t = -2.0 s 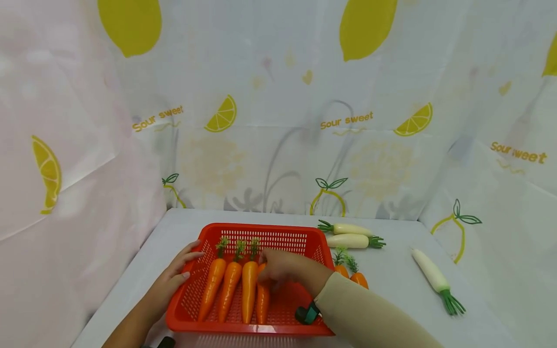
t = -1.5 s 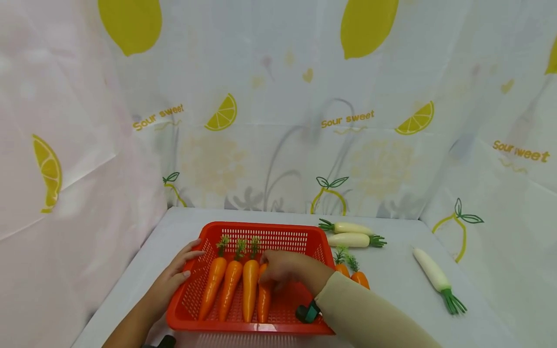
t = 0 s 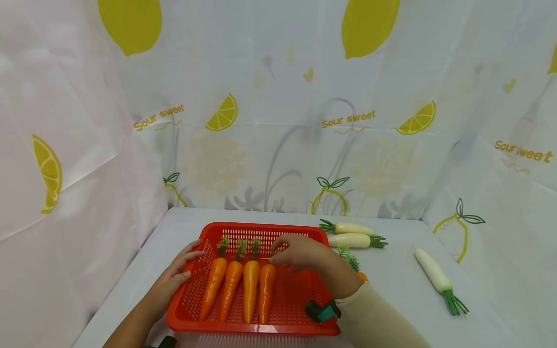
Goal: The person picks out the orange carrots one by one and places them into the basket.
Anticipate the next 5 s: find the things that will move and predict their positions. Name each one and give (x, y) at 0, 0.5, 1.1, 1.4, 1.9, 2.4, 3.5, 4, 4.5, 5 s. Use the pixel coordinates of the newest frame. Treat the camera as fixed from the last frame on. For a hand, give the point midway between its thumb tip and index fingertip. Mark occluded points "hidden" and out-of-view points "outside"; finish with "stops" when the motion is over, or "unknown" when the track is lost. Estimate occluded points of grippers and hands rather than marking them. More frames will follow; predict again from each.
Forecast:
orange carrot: (364, 278) (364, 278) (364, 278) (364, 278) (364, 278) (364, 278) (364, 278) (374, 306) stops
right hand: (265, 261) (282, 249) (312, 253) (323, 253) (339, 255) (350, 266) (356, 280) stops

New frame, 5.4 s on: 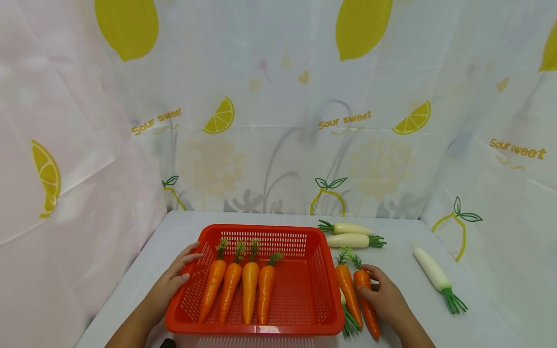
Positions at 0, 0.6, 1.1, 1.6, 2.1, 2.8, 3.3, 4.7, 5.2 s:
orange carrot: (366, 300) (364, 300) (364, 298) (361, 294) (361, 290) (355, 285) (350, 282) (330, 277) (323, 276)
right hand: (353, 277) (352, 276) (353, 274) (352, 270) (352, 265) (347, 258) (342, 255) (320, 252) (313, 251)

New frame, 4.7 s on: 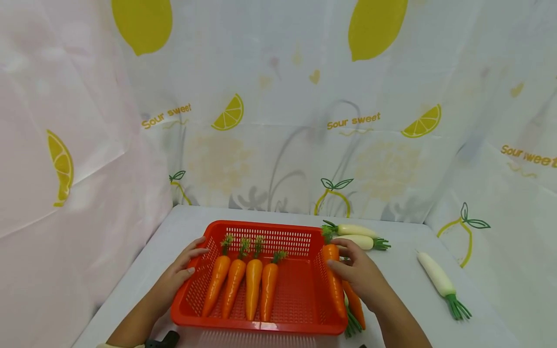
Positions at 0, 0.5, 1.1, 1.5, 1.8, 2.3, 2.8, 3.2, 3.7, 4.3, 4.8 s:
orange carrot: (334, 277) (327, 276) (322, 270) (316, 272) (312, 271) (301, 269) (296, 267) (291, 266) (286, 270) (285, 279) (285, 283)
right hand: (324, 252) (317, 251) (313, 249) (307, 250) (304, 250) (293, 247) (288, 246) (283, 245) (280, 250) (278, 262) (279, 266)

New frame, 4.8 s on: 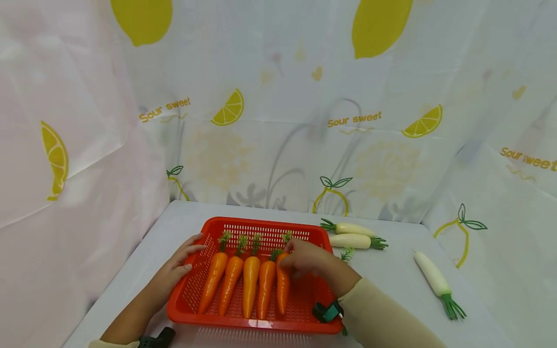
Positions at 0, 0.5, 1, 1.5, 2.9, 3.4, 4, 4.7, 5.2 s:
right hand: (277, 263) (278, 265) (278, 266) (277, 269) (277, 263) (280, 258) (303, 249) (335, 250) (342, 262)

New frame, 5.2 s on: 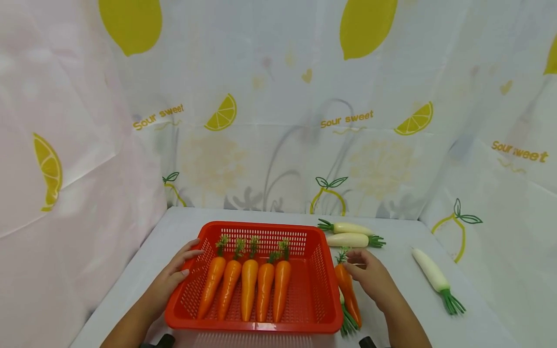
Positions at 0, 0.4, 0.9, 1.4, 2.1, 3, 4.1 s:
right hand: (340, 261) (340, 266) (337, 272) (335, 273) (336, 275) (339, 273) (340, 271)

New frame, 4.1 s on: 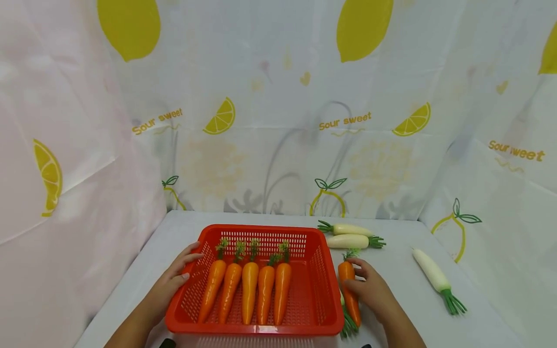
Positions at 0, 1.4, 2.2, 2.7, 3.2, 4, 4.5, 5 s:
orange carrot: (350, 291) (351, 282) (337, 274) (331, 268) (322, 268) (309, 273) (306, 275) (304, 279)
right hand: (340, 272) (344, 260) (330, 250) (323, 246) (314, 246) (300, 253) (293, 258) (290, 264)

